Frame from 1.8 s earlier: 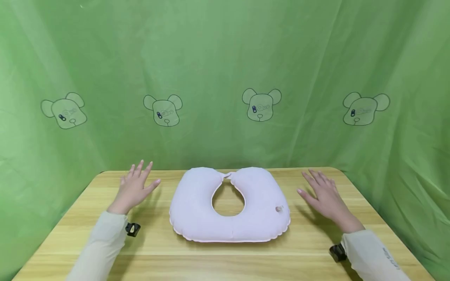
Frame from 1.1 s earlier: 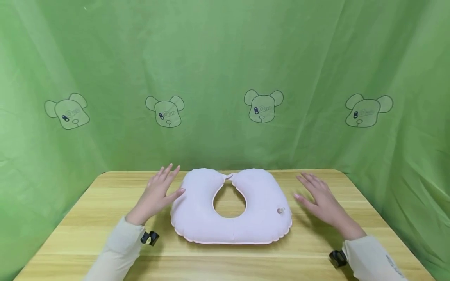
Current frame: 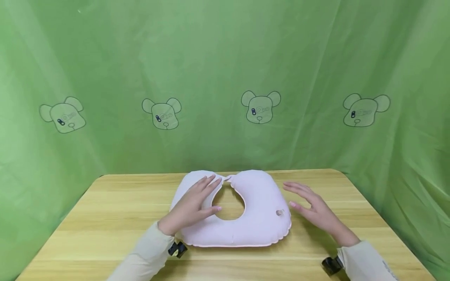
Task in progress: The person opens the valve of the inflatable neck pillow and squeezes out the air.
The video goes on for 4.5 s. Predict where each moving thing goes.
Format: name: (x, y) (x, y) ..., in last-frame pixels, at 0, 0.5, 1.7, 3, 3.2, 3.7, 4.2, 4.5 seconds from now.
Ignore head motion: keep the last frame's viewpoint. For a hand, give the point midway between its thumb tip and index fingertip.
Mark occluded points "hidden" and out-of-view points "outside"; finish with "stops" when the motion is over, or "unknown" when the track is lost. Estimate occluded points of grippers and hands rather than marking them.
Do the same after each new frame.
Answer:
left hand: (232, 192) (253, 200) (286, 210) (288, 214) stops
right hand: (297, 195) (294, 203) (291, 212) (289, 215) stops

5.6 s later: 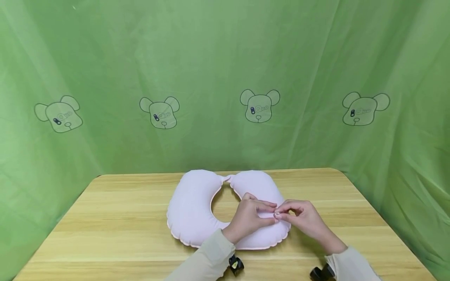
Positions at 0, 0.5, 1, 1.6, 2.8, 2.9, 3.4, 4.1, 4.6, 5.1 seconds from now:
left hand: (287, 213) (287, 214) (287, 214) (284, 215) (279, 211) (279, 211) (277, 212) (276, 214) stops

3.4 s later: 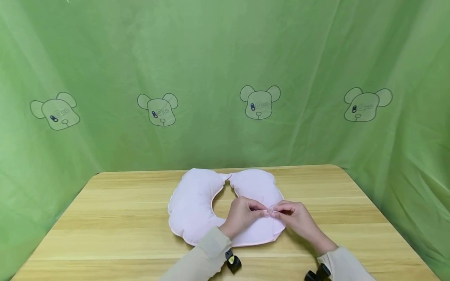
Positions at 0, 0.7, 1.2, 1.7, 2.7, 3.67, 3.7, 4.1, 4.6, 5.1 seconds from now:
left hand: (277, 210) (276, 212) (275, 212) (274, 212) (274, 212) (260, 194) (258, 192) (213, 172) (202, 170) (209, 174)

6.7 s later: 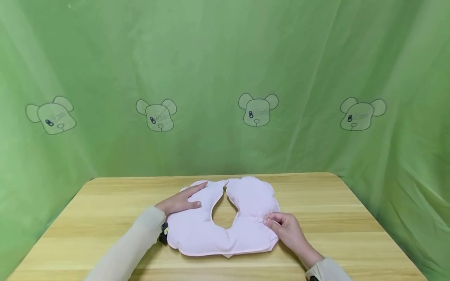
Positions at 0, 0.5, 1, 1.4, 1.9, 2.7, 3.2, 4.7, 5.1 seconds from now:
left hand: (216, 192) (218, 195) (219, 198) (219, 200) (220, 200) (220, 202) stops

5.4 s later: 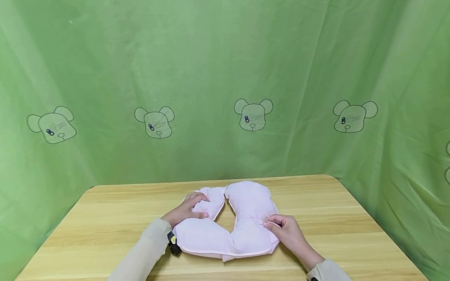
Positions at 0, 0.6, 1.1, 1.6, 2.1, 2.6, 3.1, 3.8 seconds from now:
left hand: (220, 208) (211, 202) (208, 193) (221, 213) (224, 216) (227, 229) (228, 233) (229, 240)

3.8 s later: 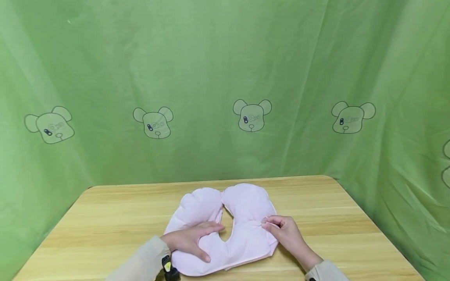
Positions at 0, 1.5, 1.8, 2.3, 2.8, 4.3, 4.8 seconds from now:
left hand: (228, 241) (231, 245) (229, 240) (242, 210) (262, 188) (269, 205) (270, 207)

